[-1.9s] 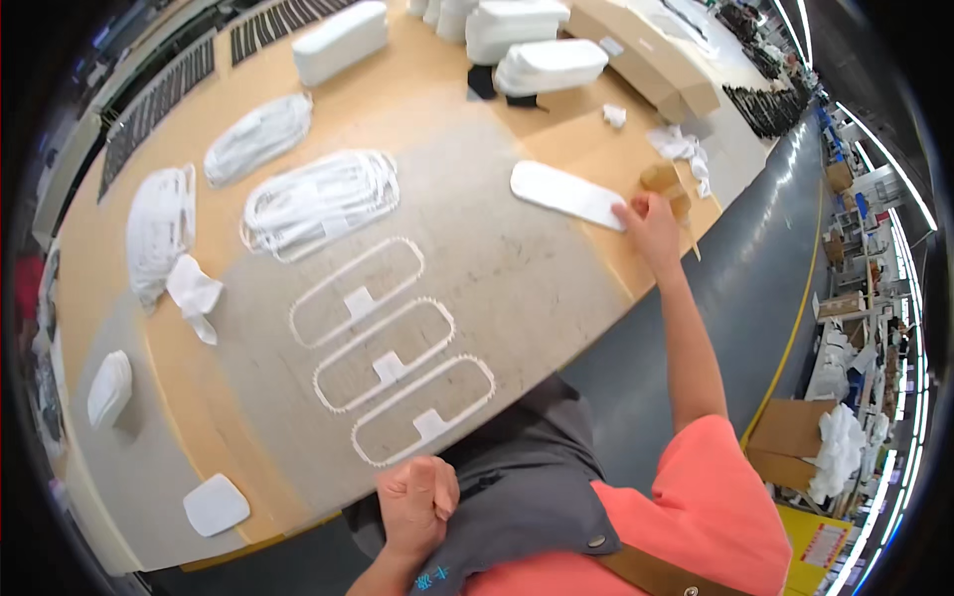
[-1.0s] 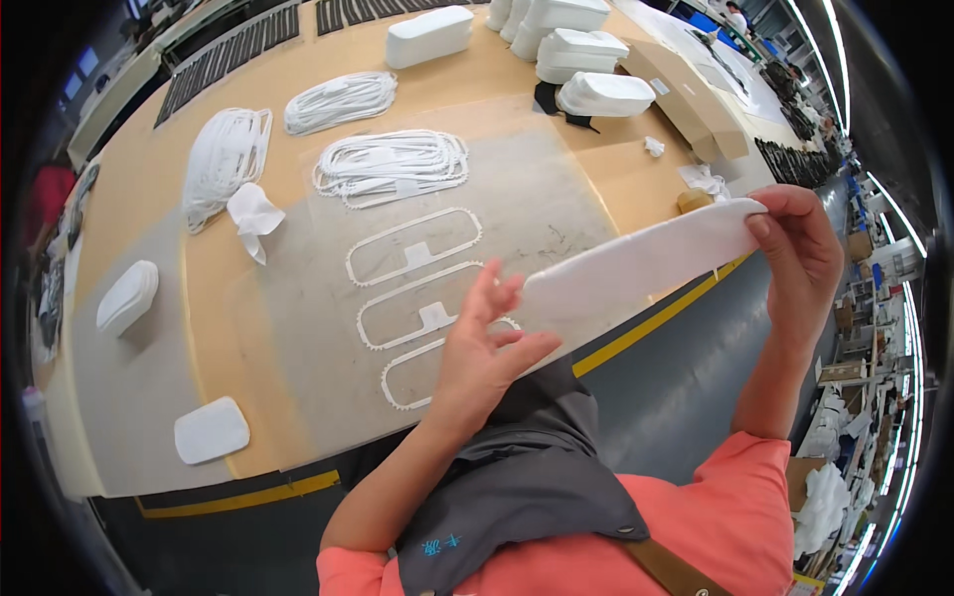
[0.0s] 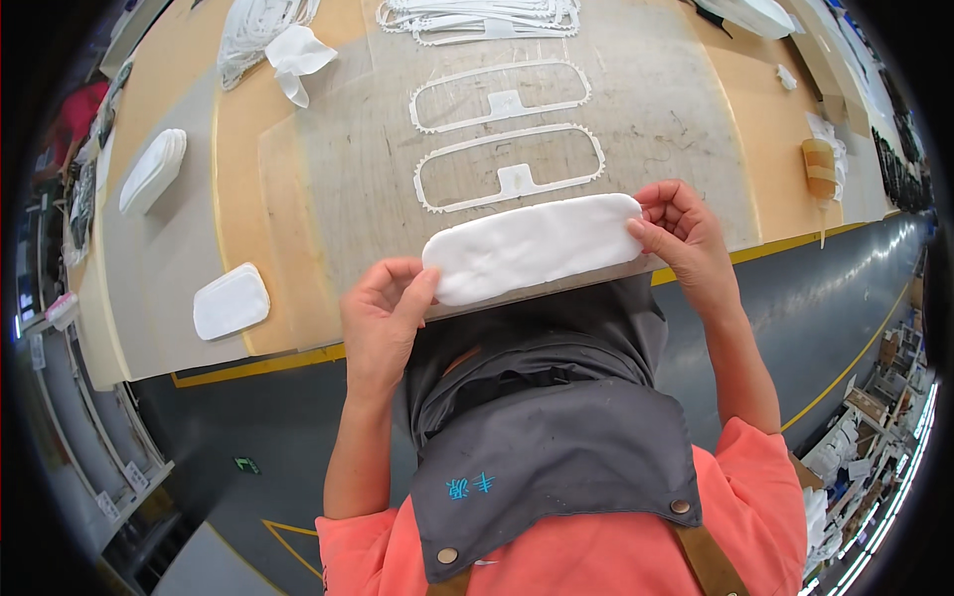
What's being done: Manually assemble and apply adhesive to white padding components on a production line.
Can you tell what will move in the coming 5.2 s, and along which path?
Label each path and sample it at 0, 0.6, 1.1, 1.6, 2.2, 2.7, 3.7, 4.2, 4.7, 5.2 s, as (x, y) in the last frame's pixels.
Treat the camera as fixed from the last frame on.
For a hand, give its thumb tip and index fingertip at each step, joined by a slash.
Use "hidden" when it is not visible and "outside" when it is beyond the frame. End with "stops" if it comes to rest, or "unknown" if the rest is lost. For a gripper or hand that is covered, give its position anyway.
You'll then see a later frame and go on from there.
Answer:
left hand: (434, 271)/(429, 271) (438, 268)/(432, 274) (440, 267)/(432, 276) (436, 265)/(428, 270) (441, 263)/(432, 271) (442, 271)/(430, 278) (433, 282)/(407, 269) (486, 284)/(471, 224) (426, 303)/(362, 251) (409, 322)/(368, 276)
right hand: (631, 223)/(635, 201) (618, 231)/(629, 204) (617, 231)/(627, 204) (614, 230)/(625, 202) (616, 230)/(627, 200) (615, 234)/(629, 203) (611, 243)/(630, 208) (550, 324)/(572, 209) (558, 292)/(567, 223) (510, 274)/(506, 269)

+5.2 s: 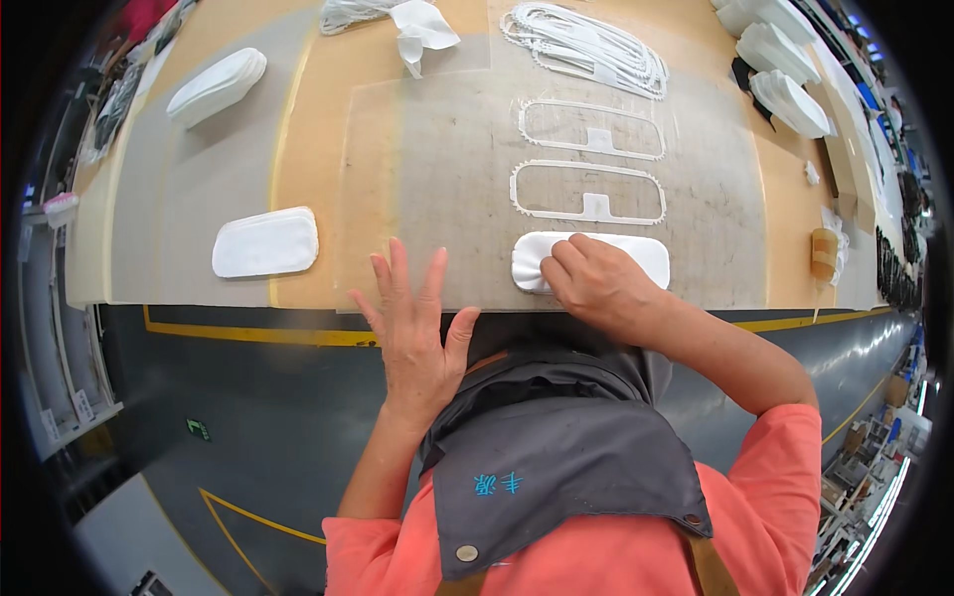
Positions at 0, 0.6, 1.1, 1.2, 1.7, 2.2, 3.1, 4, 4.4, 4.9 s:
white oblong fabric pad: (590, 261) (699, 220) (783, 257) (745, 258) (655, 274) (604, 242) (590, 199) stops
left hand: (471, 308)/(440, 253) (533, 322)/(526, 280) (590, 359)/(594, 282) (623, 357)/(610, 272) (635, 260)/(641, 260) (544, 220)/(542, 207) (515, 183)/(500, 197) stops
right hand: (567, 287)/(567, 281) (717, 217)/(715, 194) (791, 257)/(793, 239) (742, 265)/(747, 259) (661, 317)/(690, 286) (676, 257)/(668, 255) (664, 207)/(670, 220) stops

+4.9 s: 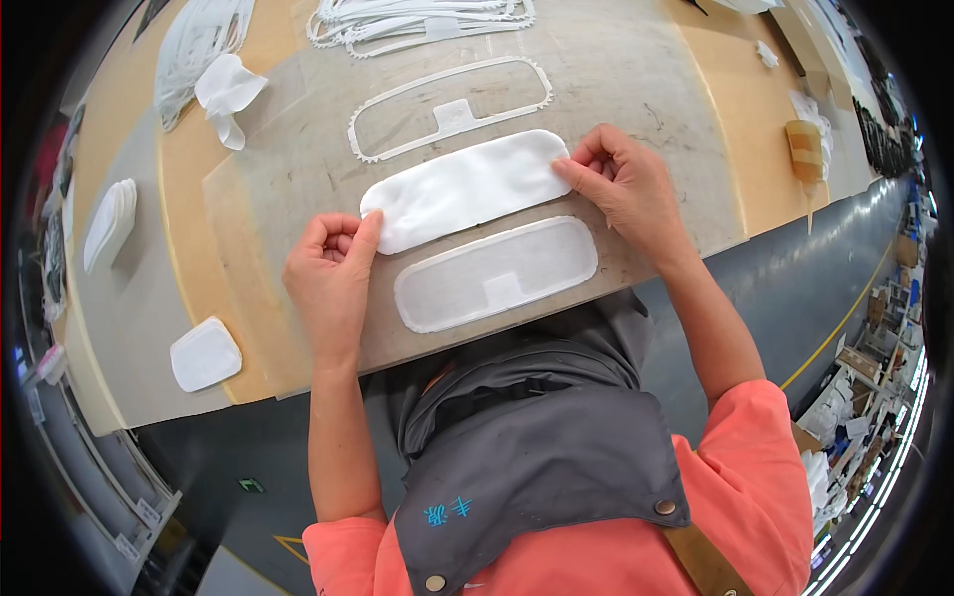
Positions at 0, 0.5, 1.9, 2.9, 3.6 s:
white oblong fabric pad: (465, 189) (467, 193) (466, 197) (459, 190) (509, 100)
left hand: (373, 215)/(363, 230) (376, 220)/(364, 233) (371, 233)/(352, 230) (369, 294)/(299, 248) (433, 287)/(394, 236)
right hand: (562, 164)/(580, 172) (562, 170)/(582, 175) (575, 170)/(601, 151) (450, 226)/(433, 209) (536, 104)/(526, 92)

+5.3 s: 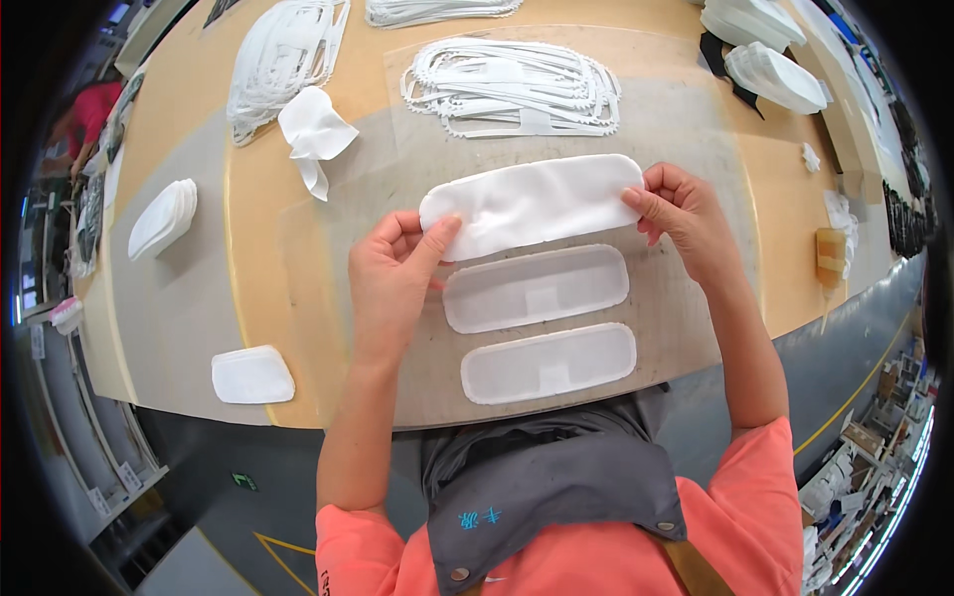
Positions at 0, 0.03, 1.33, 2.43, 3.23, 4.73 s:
left hand: (450, 218)/(447, 220) (450, 217)/(445, 223) (451, 217)/(437, 227) (447, 218)/(433, 227) (449, 231)/(435, 241) (450, 246)/(399, 183)
right hand: (627, 190)/(631, 199) (625, 191)/(631, 200) (618, 192)/(634, 204) (614, 194)/(630, 208) (615, 208)/(633, 216) (598, 234)/(613, 156)

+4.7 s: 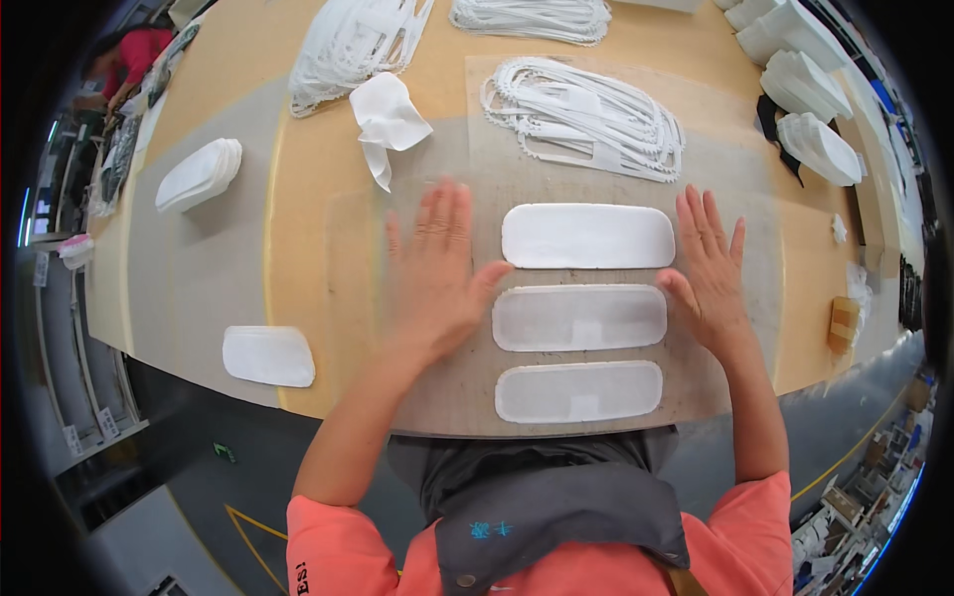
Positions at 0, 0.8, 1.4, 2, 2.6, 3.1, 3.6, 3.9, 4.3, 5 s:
white oblong fabric pad: (587, 235) (582, 228) (846, 242) (778, 271) stops
left hand: (504, 263)/(463, 191) (524, 307)/(504, 258) (549, 312)/(536, 248) (602, 302)/(599, 242) (592, 293)/(585, 220) (563, 316)/(555, 240) (586, 422)/(599, 344) (594, 443)/(617, 378) (593, 434)/(603, 373) (600, 413)/(602, 360)
right hand: (646, 276)/(671, 204) (571, 242)/(574, 234) (870, 248)/(860, 219) (770, 271)/(770, 262) (606, 328)/(623, 226) (657, 301)/(673, 237) (665, 394)/(666, 388) (655, 416)/(653, 410) (652, 411)/(651, 409) (654, 354)/(640, 373)

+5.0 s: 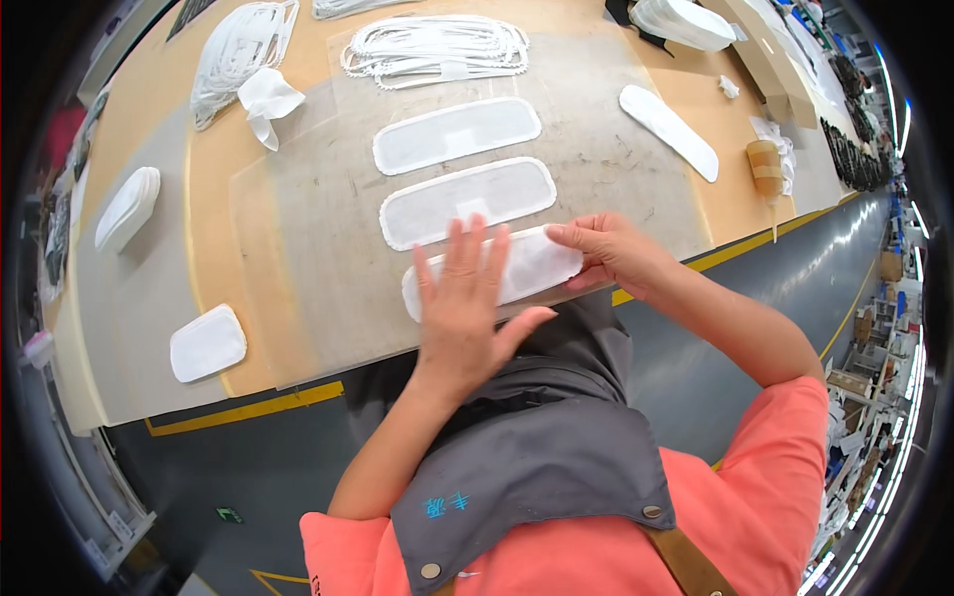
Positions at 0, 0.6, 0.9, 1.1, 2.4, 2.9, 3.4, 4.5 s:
white oval frame with tab: (496, 270) (488, 304) (493, 283) (496, 286) (496, 286) (496, 286) (496, 286) hidden
white oval frame with tab: (468, 201) (468, 201) (468, 201) (468, 201) (473, 199) (437, 228) (500, 279) (507, 270)
left hand: (522, 296)/(497, 233) (399, 306)/(395, 258) (435, 300)/(411, 263) (424, 304)/(390, 264) (471, 226)/(453, 185) (303, 262)/(316, 229) (440, 294)/(419, 261) (448, 230)/(435, 188)
right hand: (556, 222)/(555, 253) (589, 292)/(595, 263) (577, 234)/(582, 216) (570, 217)/(564, 201) (522, 144)/(520, 182) (513, 211)/(505, 181) (561, 270)/(570, 223) (556, 150)/(545, 143)

